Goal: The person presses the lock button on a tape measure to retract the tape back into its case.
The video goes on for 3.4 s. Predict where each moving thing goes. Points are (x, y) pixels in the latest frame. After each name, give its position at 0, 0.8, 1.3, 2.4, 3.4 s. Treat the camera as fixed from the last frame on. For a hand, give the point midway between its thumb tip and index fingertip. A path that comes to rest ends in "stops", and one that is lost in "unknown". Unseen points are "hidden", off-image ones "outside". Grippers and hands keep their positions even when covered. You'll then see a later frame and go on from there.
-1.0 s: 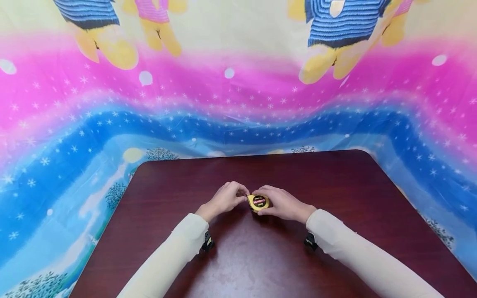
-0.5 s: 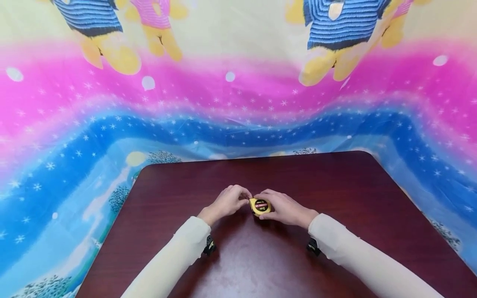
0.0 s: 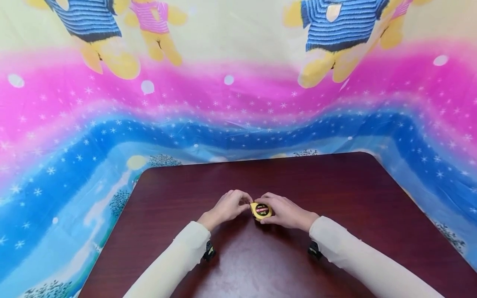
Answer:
yellow and black tape measure: (262, 210) (263, 212) (263, 209) (280, 203) (293, 195)
left hand: (254, 206) (255, 207) (254, 204) (241, 208) (232, 211)
right hand: (259, 213) (260, 213) (260, 211) (278, 204) (291, 196)

